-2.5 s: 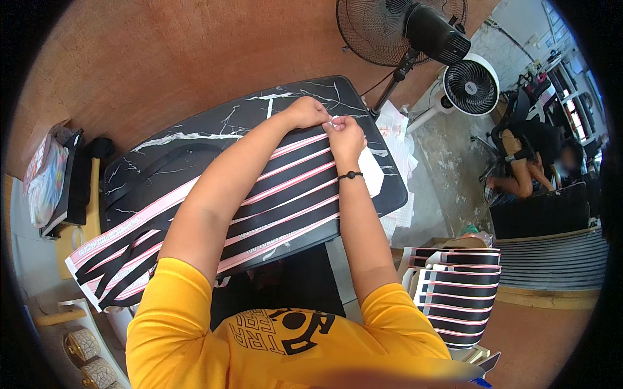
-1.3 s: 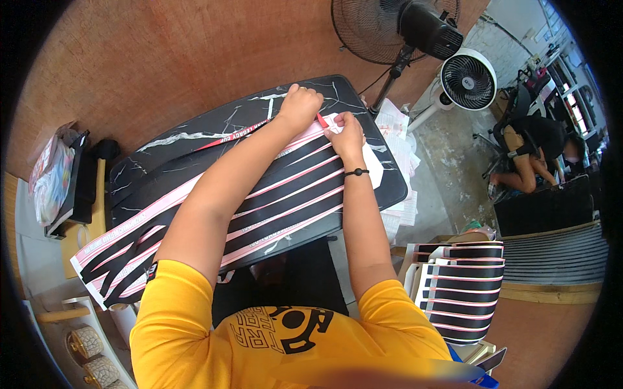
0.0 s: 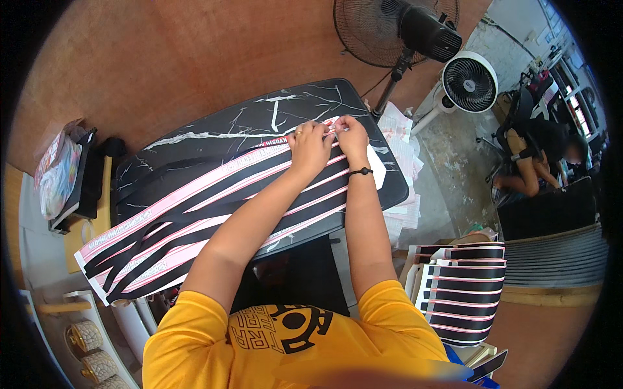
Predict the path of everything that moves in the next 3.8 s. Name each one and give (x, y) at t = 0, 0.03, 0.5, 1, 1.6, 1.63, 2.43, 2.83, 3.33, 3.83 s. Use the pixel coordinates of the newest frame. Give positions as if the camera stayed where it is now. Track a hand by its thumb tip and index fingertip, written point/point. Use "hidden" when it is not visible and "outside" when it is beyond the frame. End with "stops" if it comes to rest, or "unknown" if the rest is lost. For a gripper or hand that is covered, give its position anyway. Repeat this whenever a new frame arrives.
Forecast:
red-striped strip of tape: (340, 130) (339, 130) (349, 143) (357, 150) (379, 148) (379, 149) (379, 157) (382, 165) (393, 176) (413, 194)
left hand: (331, 141)/(327, 132) (331, 139)/(327, 132) (330, 136)/(325, 132) (330, 136)/(324, 119) (337, 132)/(337, 128) (339, 133)/(339, 129) (358, 175)/(360, 154) stops
right hand: (336, 126)/(337, 124) (336, 126)/(336, 124) (352, 120)/(350, 119) (367, 124)/(368, 122) (395, 123)/(392, 123) (396, 124)/(392, 123) (411, 154)/(411, 153) (419, 174)/(420, 174) (428, 188)/(430, 187) (457, 208)/(457, 207)

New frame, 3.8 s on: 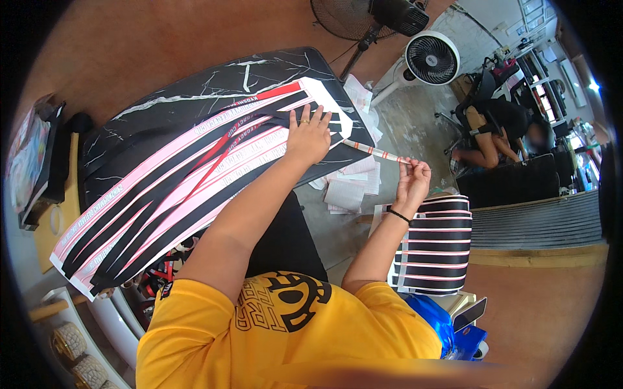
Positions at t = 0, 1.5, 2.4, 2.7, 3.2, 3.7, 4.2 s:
pink printed transfer paper sheet: (195, 173) (195, 173) (189, 168) (180, 159) (184, 148) (141, 170) (176, 130)
bunch of black and red lanyard straps: (190, 169) (175, 175) (116, 63) (65, 96) hidden hidden hidden
left hand: (327, 131)/(328, 113) (267, 165)/(253, 113) (132, 5)/(133, 1) unknown
right hand: (421, 165)/(420, 164) (307, 155)/(311, 135) (307, 149)/(317, 118) (314, 139)/(317, 120) (329, 115)/(329, 106) (148, 149)/(143, 118) (174, 183)/(167, 161)

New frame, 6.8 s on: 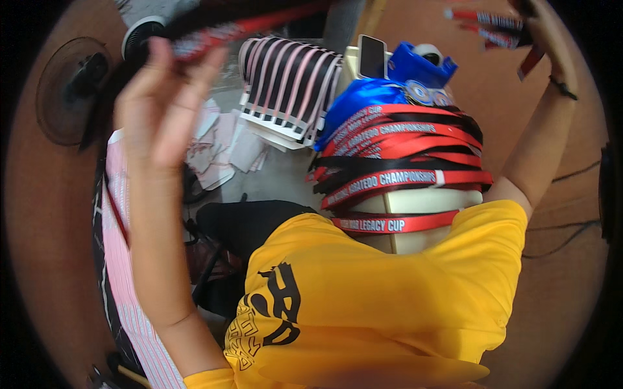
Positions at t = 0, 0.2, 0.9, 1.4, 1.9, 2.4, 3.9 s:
pink printed transfer paper sheet: (121, 263) (121, 263) (121, 263) (121, 263) (128, 274) (78, 309) (109, 268)
bunch of black and red lanyard straps: (282, 12) (382, 112) (351, 126) stops
left hand: (149, 60)/(182, 43) (303, 109)/(316, 110) (278, 198)/(284, 199) (208, 326)/(206, 321) (193, 333)/(173, 344) (173, 259)/(143, 272) (152, 253)/(138, 250)
right hand: (522, 21)/(514, 3) (504, 98)/(498, 89) (448, 69)/(436, 47) (163, 138)/(166, 125) (150, 107)/(153, 103) (55, 181)/(40, 172) (137, 216)/(130, 193)

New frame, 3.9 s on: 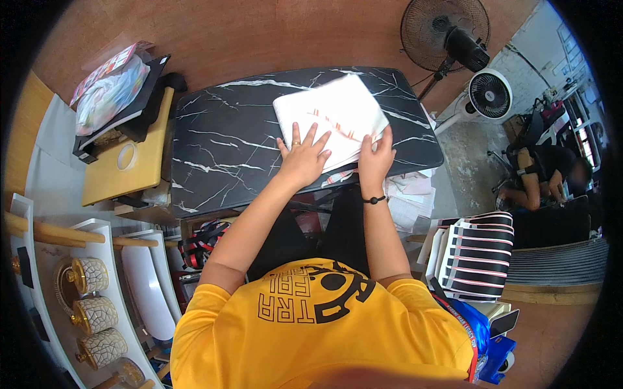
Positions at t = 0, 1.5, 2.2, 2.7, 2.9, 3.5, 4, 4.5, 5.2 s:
pink printed transfer paper sheet: (331, 121) (302, 140) (464, 195) (442, 208) (464, 202) (467, 216) stops
left hand: (328, 155)/(326, 135) (295, 146)/(291, 139) (284, 147)/(282, 137) (295, 161)/(295, 147) stops
right hand: (364, 137)/(384, 126) (329, 176)/(316, 157) (427, 214)/(438, 222) (412, 224)/(405, 223) (418, 209)/(418, 210) (361, 244)/(360, 248) (364, 249)/(365, 253) (368, 246)/(365, 251) (365, 255)/(364, 257)

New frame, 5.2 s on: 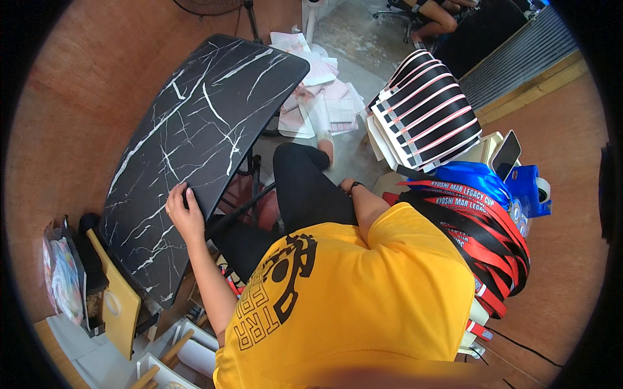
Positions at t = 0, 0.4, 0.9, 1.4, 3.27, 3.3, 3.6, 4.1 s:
paper sheet with taped black straps: (428, 110) (428, 110) (428, 110) (434, 111) (206, 148) (207, 148) (196, 166) (190, 191)
red-striped strip of tape: hidden hidden (396, 133) (403, 145) (166, 280) stops
left hand: (188, 190)/(184, 185) (187, 193)/(183, 186) (187, 194)/(183, 186) (190, 191)/(185, 185) (147, 265)/(138, 264) (149, 266)/(141, 265) (158, 279)/(147, 274) (166, 280)/(152, 276)
right hand: (337, 188)/(339, 190) (330, 182)/(332, 185) (356, 120)/(356, 115) (368, 116)/(370, 98) (139, 259)/(141, 259) (139, 259)/(141, 260) (148, 226)/(146, 226) (151, 261)/(146, 252)

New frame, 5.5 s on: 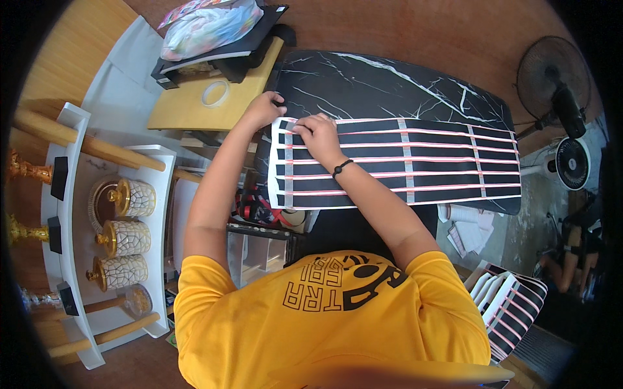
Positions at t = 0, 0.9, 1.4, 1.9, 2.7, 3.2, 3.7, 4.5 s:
red-striped strip of tape: (289, 165) (289, 165) (289, 165) (289, 165) (284, 155) (283, 149) (280, 151) (268, 160)
left hand: (286, 111)/(280, 102) (293, 138)/(276, 116) (294, 137)/(274, 114) (291, 133)/(284, 111) (281, 130)/(280, 126) (269, 153)/(267, 148) (265, 164)/(262, 161) (244, 173)/(241, 171)
right hand: (296, 128)/(298, 128) (298, 127)/(296, 124) (299, 115)/(295, 113) (300, 95)/(303, 84) (299, 132)/(298, 123) (296, 121)/(300, 121) (289, 134)/(294, 132) (288, 153)/(292, 152)

